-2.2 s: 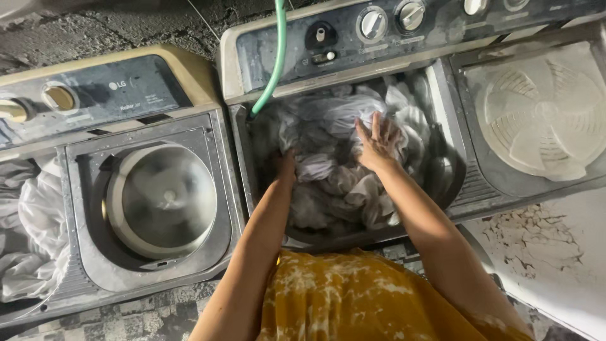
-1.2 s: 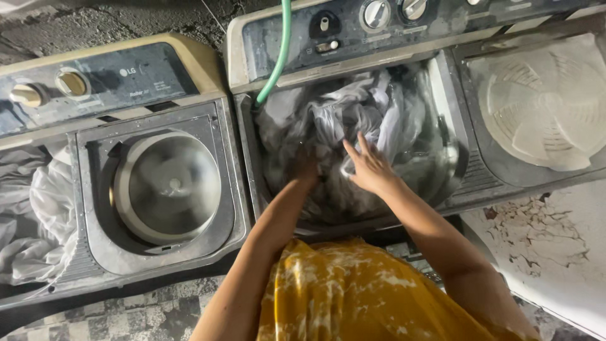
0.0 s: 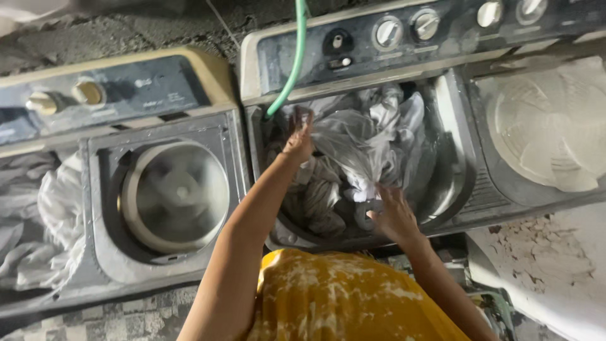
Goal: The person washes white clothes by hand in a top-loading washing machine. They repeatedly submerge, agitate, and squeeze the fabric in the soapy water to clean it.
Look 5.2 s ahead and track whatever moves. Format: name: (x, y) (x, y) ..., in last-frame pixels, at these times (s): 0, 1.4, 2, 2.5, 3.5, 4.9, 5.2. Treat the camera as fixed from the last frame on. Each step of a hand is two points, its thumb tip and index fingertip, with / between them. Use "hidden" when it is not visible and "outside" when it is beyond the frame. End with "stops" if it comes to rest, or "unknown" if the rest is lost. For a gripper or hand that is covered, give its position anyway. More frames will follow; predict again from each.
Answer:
bunch of wet white clothes: (350, 156) (361, 148) (359, 151) (359, 147) (342, 158) (365, 141) (364, 150)
left hand: (311, 137)/(310, 109) (340, 157)/(341, 150) (333, 203)/(332, 196) (342, 187)/(339, 183) (368, 229)/(365, 227) (325, 200)/(319, 193) (325, 183)/(315, 163)
right hand: (370, 212)/(379, 185) (359, 196)/(372, 169) (375, 154)/(399, 125) (371, 184)/(359, 173) (362, 155)/(387, 136) (379, 165)/(385, 143) (350, 201)/(352, 195)

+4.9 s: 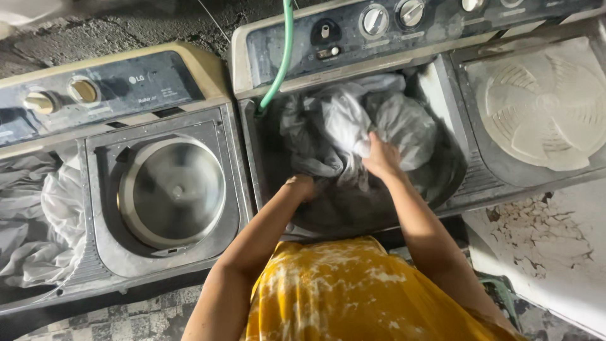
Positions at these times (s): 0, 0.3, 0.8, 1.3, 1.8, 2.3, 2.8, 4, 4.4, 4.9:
bunch of wet white clothes: (352, 133) (350, 141) (351, 145) (354, 143) (341, 137) (346, 143) (343, 142) (338, 136) (349, 141) (341, 139)
left hand: (316, 193)/(311, 186) (313, 174)/(303, 156) (350, 180)/(333, 166) (315, 146)/(293, 144) (339, 163)/(322, 152) (308, 151)/(293, 140) (337, 176)/(318, 157) (325, 171)/(303, 156) (340, 172)/(320, 161) (325, 176)/(307, 157)
right hand: (367, 155)/(371, 134) (339, 192)/(341, 186) (387, 175)/(374, 145) (364, 144)/(362, 120) (356, 138)/(362, 133) (335, 155)/(338, 148) (351, 130)/(361, 112) (365, 147)/(372, 142) (348, 197)/(351, 191) (342, 138)/(335, 121)

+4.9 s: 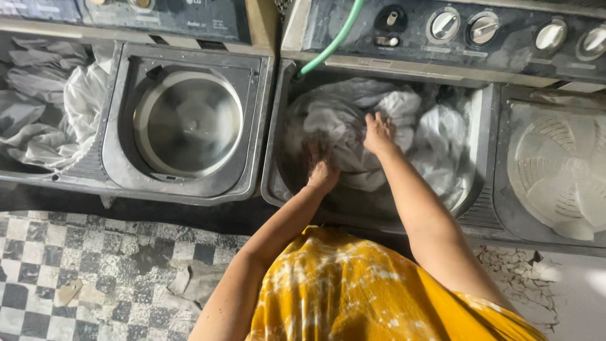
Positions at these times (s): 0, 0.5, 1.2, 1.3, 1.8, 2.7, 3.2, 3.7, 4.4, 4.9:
bunch of wet white clothes: (367, 137) (371, 130) (379, 138) (378, 138) (374, 148) (380, 145) (372, 140) (367, 141) (374, 139) (377, 136)
left hand: (338, 167)/(328, 143) (351, 172)/(339, 150) (363, 168)/(340, 130) (359, 162)/(338, 129) (341, 165)/(328, 143) (335, 134)/(326, 99) (332, 178)/(337, 168) (357, 174)/(357, 172) (338, 164)/(330, 156) (368, 175)/(360, 179)
right hand: (369, 137)/(368, 119) (355, 171)/(360, 170) (429, 108)/(448, 108) (392, 128)/(428, 97) (390, 152)/(397, 138) (404, 142)/(426, 115) (364, 141)/(407, 128) (380, 139)/(402, 121) (363, 167)/(403, 154) (385, 148)/(393, 131)

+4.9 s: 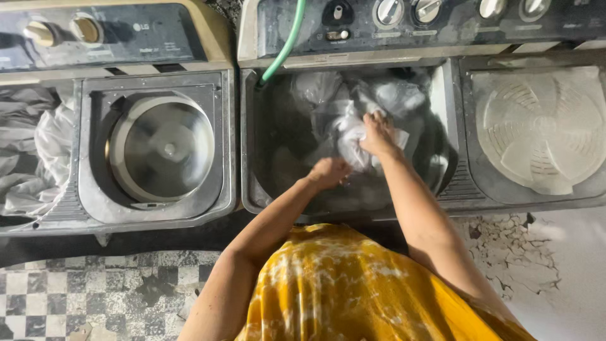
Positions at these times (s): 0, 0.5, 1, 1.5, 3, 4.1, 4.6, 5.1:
bunch of wet white clothes: (352, 128) (354, 133) (345, 134) (346, 135) (344, 136) (349, 132) (348, 138) (344, 137)
left hand: (350, 168)/(344, 173) (307, 164)/(303, 154) (365, 206)/(360, 190) (319, 159)/(309, 132) (302, 170)/(289, 152) (302, 140)/(282, 126) (331, 169)/(313, 149) (329, 170)/(325, 163)
right hand: (362, 138)/(366, 120) (347, 186)/(354, 176) (374, 142)/(382, 141) (366, 159)/(369, 148) (335, 175)/(346, 170) (348, 162)/(356, 145) (353, 123)/(361, 101) (373, 144)/(376, 140)

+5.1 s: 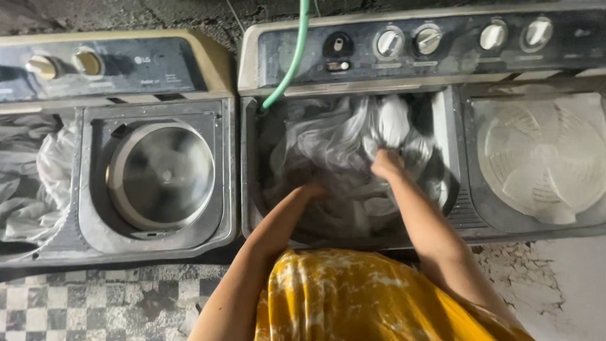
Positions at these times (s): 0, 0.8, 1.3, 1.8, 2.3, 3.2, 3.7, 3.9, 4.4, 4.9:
bunch of wet white clothes: (348, 156) (362, 163) (342, 165) (350, 165) (340, 158) (346, 162) (338, 164) (338, 162) (352, 167) (352, 164)
left hand: (333, 189)/(329, 181) (316, 192)/(303, 179) (312, 179)/(296, 176) (329, 172)/(310, 154) (333, 176)/(315, 171) (320, 202)/(318, 200) (332, 229)/(324, 219) (332, 223)/(328, 208) (327, 143)/(338, 125) (312, 172)/(302, 168)
right hand: (377, 164)/(380, 160) (340, 175)/(340, 156) (348, 167)/(349, 163) (368, 184)/(375, 179) (352, 153)/(354, 117) (354, 215)/(351, 203) (344, 176)/(364, 152) (350, 165)/(367, 146) (345, 186)/(346, 180) (348, 204)/(372, 183)

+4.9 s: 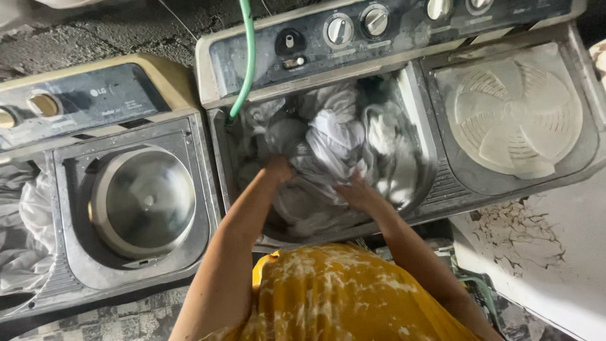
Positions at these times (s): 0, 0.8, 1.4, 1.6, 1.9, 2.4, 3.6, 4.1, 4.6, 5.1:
bunch of wet white clothes: (331, 153) (324, 147) (327, 147) (327, 150) (323, 152) (332, 153) (337, 148) (331, 155) (320, 153) (321, 147)
left hand: (296, 171)/(286, 168) (307, 160)/(307, 159) (283, 181)/(283, 172) (312, 200)/(314, 195) (339, 204)/(341, 201) (301, 171)/(301, 146) (308, 161)/(305, 146) (307, 191)/(297, 178) (323, 206)/(309, 195) (313, 178)/(304, 163)
right hand: (335, 193)/(354, 168) (314, 169)/(316, 162) (352, 180)/(352, 170) (362, 158)/(364, 147) (358, 144)/(358, 137) (342, 178)/(341, 179) (352, 179)/(354, 175) (358, 177)/(374, 147) (357, 133)/(373, 120) (337, 176)/(343, 171)

